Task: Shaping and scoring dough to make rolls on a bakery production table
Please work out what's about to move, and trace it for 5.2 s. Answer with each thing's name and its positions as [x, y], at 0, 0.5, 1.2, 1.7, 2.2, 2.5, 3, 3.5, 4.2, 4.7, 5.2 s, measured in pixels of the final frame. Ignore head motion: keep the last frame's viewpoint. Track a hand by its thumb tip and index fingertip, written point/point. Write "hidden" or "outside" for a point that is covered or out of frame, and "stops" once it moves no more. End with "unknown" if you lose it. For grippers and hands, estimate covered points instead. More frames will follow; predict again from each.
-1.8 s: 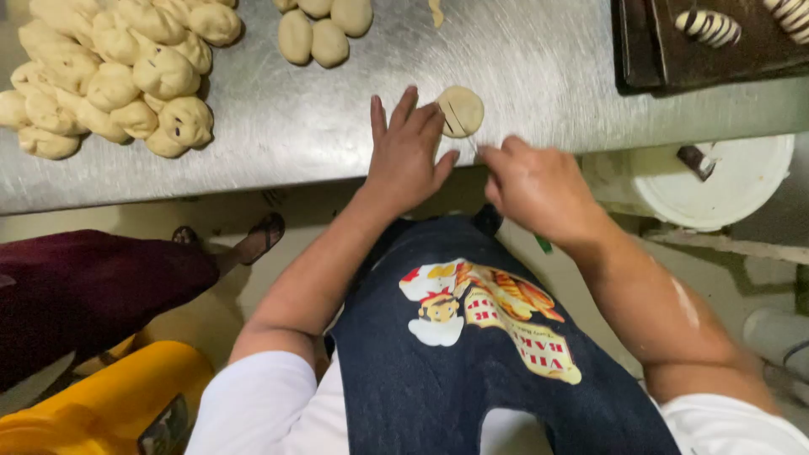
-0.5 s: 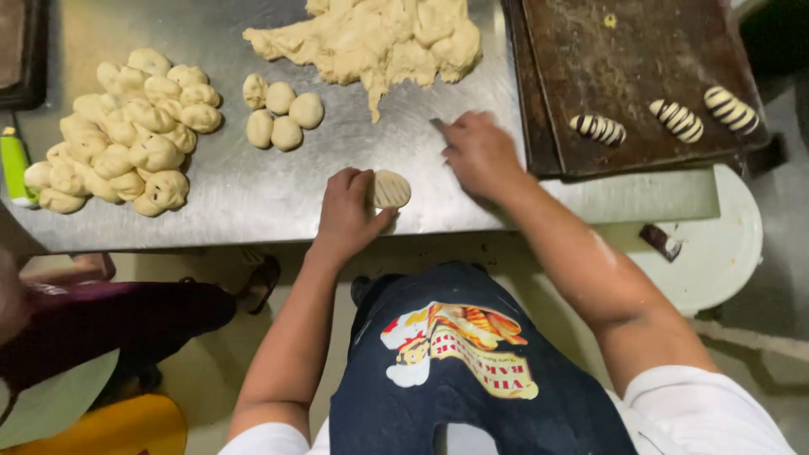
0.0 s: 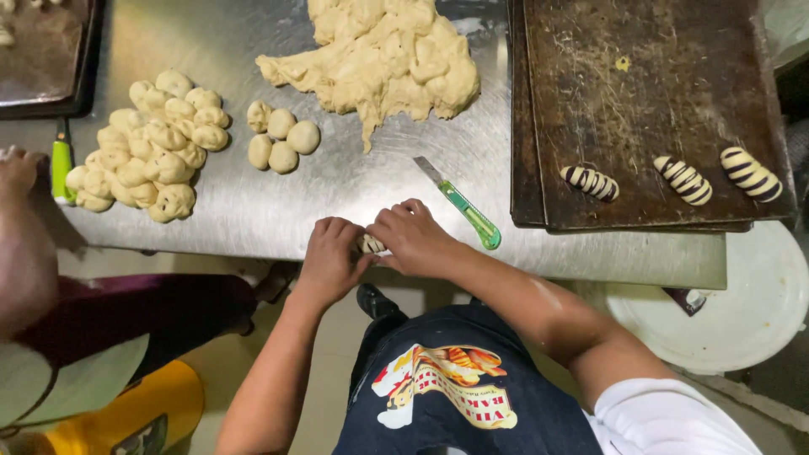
green-handled knife: [460, 202] [460, 202] [460, 202] [460, 202] [460, 202] [452, 196] [418, 217] [354, 259] [385, 271] [389, 258] [452, 196]
dough piece: [370, 243] [377, 227] [383, 208] [703, 99] [721, 111] stops
dough piece: [303, 136] [303, 136] [310, 131] [322, 174] [363, 213] stops
left hand: [370, 259]/[362, 232] [366, 241]/[362, 221] [315, 145]/[303, 115] [322, 174]/[307, 159] [400, 245]/[370, 208] [397, 244]/[368, 204] [396, 261]/[378, 207] [340, 252]/[340, 226] [354, 239]/[346, 214] [366, 242]/[348, 203] [359, 245]/[339, 201]
right hand: [378, 263]/[379, 236] [369, 239]/[373, 217] [380, 231]/[376, 188] [695, 123]/[721, 72] [486, 183]/[486, 143] [444, 211]/[447, 187] [402, 225]/[417, 185] [339, 267]/[334, 231] [379, 280]/[369, 246] [377, 262]/[367, 222] [408, 226]/[416, 190]

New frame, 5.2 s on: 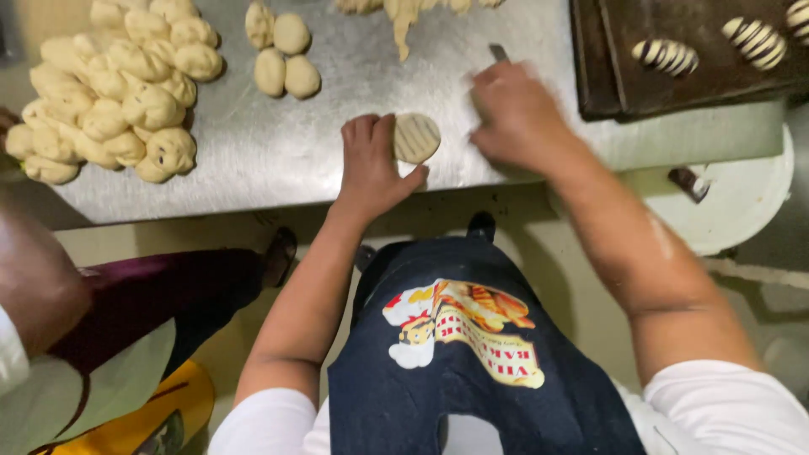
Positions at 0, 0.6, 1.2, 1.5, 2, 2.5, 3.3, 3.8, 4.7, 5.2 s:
green-handled knife: [512, 101] [527, 101] [527, 101] [527, 101] [527, 101] [527, 101] [509, 120] [431, 169] [450, 158] [474, 180]
dough piece: [415, 138] [409, 154] [406, 123] [416, 135] outside outside stops
dough piece: [301, 76] [301, 76] [301, 76] [301, 76] [298, 66] [420, 118] [417, 127] [413, 122] [416, 128] [419, 129]
left hand: [423, 169]/[394, 121] [415, 165]/[401, 136] [412, 129]/[399, 107] [405, 142]/[394, 125] [303, 78]/[305, 66] [472, 148]/[421, 108] [479, 138]/[431, 100] [398, 174]/[397, 141] [424, 152]/[403, 115] [428, 150]/[403, 114]
right hand: [473, 140]/[477, 96] [426, 170]/[424, 141] [418, 136]/[406, 106] [419, 148]/[414, 112] outside [558, 85]/[557, 56] [504, 124]/[505, 85] [425, 175]/[405, 140] [445, 163]/[427, 123] [472, 188]/[453, 149]

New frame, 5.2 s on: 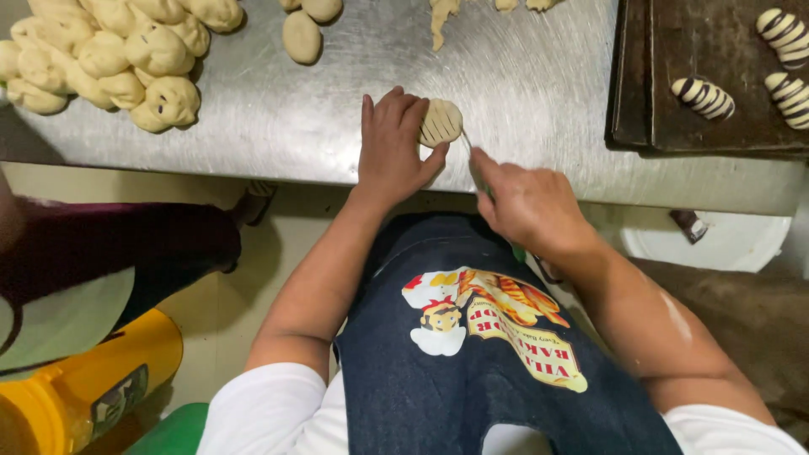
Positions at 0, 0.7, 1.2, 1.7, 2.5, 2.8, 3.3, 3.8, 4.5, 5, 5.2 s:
green-handled knife: [487, 187] [552, 111] [552, 111] [552, 111] [552, 111] [552, 111] [546, 96] [511, 153] [461, 167] [492, 194] [476, 160]
dough piece: [439, 123] [434, 122] [434, 141] [438, 114] [745, 27] [731, 33] [710, 40] stops
dough piece: [301, 37] [301, 37] [301, 37] [301, 37] [369, 68] [445, 110] [455, 108] [450, 118] stops
left hand: [444, 147]/[426, 104] [434, 162]/[410, 108] [432, 156]/[425, 128] [439, 125]/[430, 105] [383, 61]/[352, 46] [458, 120]/[448, 84] [498, 147]/[459, 90] [446, 140]/[425, 98] [437, 158]/[427, 124] [444, 151]/[426, 112] [455, 149]/[437, 106]
right hand: [485, 196]/[472, 152] [470, 146]/[465, 98] [440, 158]/[442, 126] [445, 129]/[444, 95] [732, 45]/[755, 7] [647, 57]/[674, 31] [541, 116]/[546, 79] [511, 162]/[511, 113] [456, 180]/[445, 141] [490, 205]/[475, 166] [476, 174]/[464, 133]

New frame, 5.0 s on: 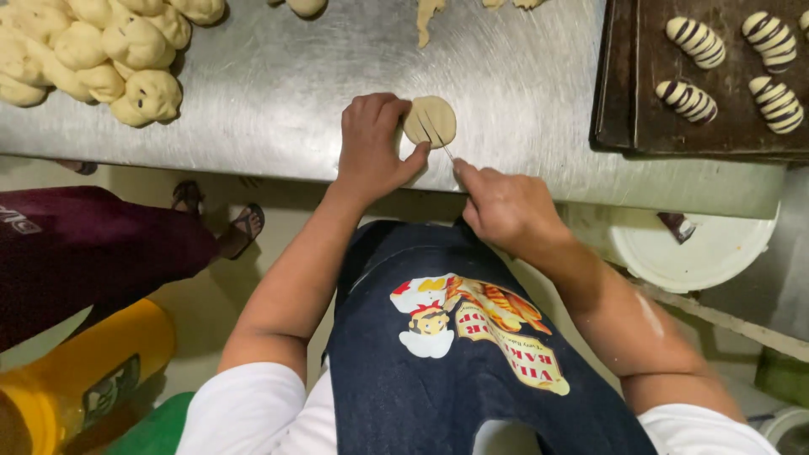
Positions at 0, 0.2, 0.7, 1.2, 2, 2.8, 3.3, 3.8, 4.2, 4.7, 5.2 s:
green-handled knife: [473, 192] [458, 158] [493, 194] [542, 114] [542, 114] [542, 114] [542, 114] [542, 114] [546, 119] [507, 133] [418, 199]
dough piece: [430, 121] [432, 121] [430, 124] [428, 121] [433, 172] [441, 137] outside outside stops
dough piece: [306, 5] [306, 5] [306, 5] [306, 5] [306, 5] [306, 5] outside [396, 70] [418, 70] [404, 132] [396, 129]
left hand: [426, 148]/[407, 109] [436, 146]/[418, 103] [436, 149]/[418, 103] [432, 161]/[415, 103] [432, 187]/[425, 161] [430, 162]/[433, 123] outside [445, 83]/[412, 54] [483, 84]/[433, 31] [351, 72]/[333, 38] [380, 160]/[380, 154]
right hand: [470, 204]/[456, 164] [458, 172]/[445, 131] [489, 207]/[478, 171] [449, 157]/[439, 94] [446, 186]/[434, 140] [439, 166]/[450, 120] [660, 8]/outside [632, 1]/outside [544, 119]/[550, 110] [506, 147]/[511, 122] [420, 209]/[404, 171]

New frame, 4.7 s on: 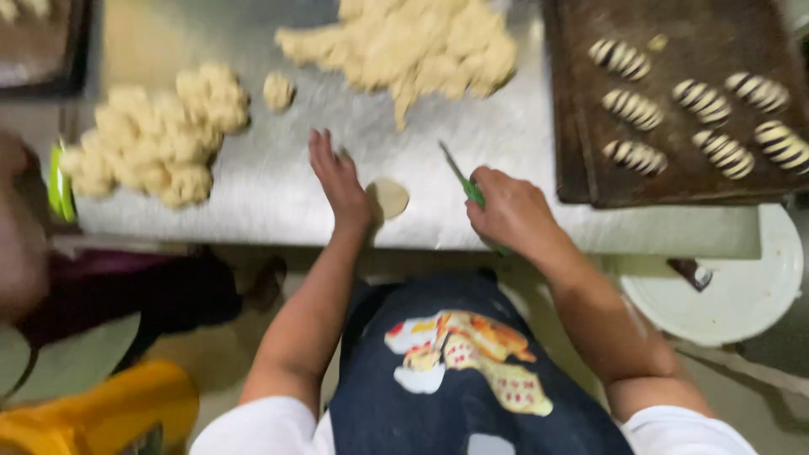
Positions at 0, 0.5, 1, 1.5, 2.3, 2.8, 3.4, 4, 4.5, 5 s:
green-handled knife: [473, 193] [403, 254] [407, 227] [438, 253] [503, 177] stops
dough piece: [387, 198] [378, 196] [385, 197] [389, 196] [382, 201] [381, 196] [381, 198] [421, 166] [713, 23] [715, 31]
dough piece: [278, 91] [278, 91] [278, 91] [278, 91] [278, 91] [278, 91] [278, 91] [283, 94] [394, 192] [402, 186]
left hand: [339, 155]/[324, 131] [365, 223]/[365, 218] [380, 218]/[371, 200] [395, 217]/[379, 189] [386, 231]/[369, 187] [387, 209]/[375, 191] [381, 218]/[375, 196] [287, 100]/[273, 87] [403, 200]/[399, 173] [436, 211]/[406, 173]
right hand: [473, 205]/[476, 184] [399, 263]/[384, 231] [400, 238]/[385, 202] [430, 253]/[412, 220] [391, 229]/[374, 182] [391, 206]/[373, 180] [393, 211]/[386, 183] [418, 171]/[415, 179] [691, 40]/[705, 14] [524, 164]/[517, 166]

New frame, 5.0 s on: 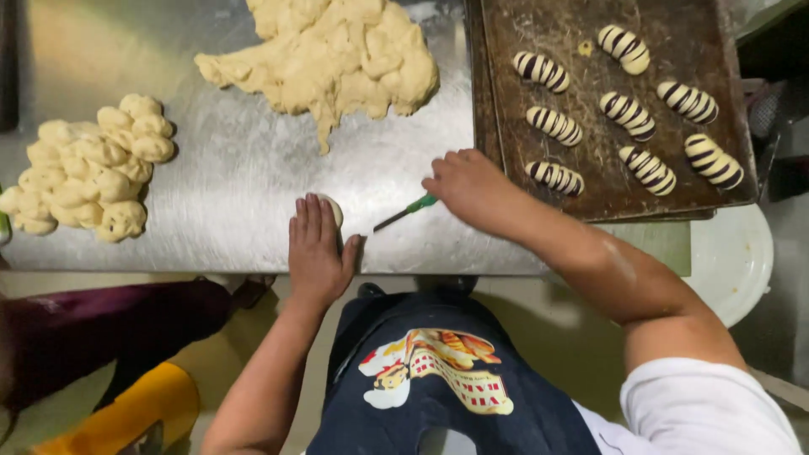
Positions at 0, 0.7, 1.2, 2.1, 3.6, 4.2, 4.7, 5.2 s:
green-handled knife: [423, 202] [318, 247] [345, 270] [354, 254] [421, 186] stops
dough piece: [324, 214] [312, 221] [311, 225] [322, 219] [323, 241] [321, 215] [320, 218] [558, 96]
left hand: [358, 238]/[326, 202] [306, 270]/[296, 243] [308, 252]/[302, 234] [327, 237]/[312, 222] [322, 257]/[314, 231] [317, 225]/[318, 205] [310, 240]/[308, 212] [283, 200]/[245, 171]
right hand: [443, 189]/[437, 191] [317, 271]/[296, 235] [347, 298]/[326, 258] [350, 264]/[324, 230] [334, 251]/[330, 229] [322, 234]/[313, 207] [319, 242]/[318, 204] [563, 115]/[576, 73]

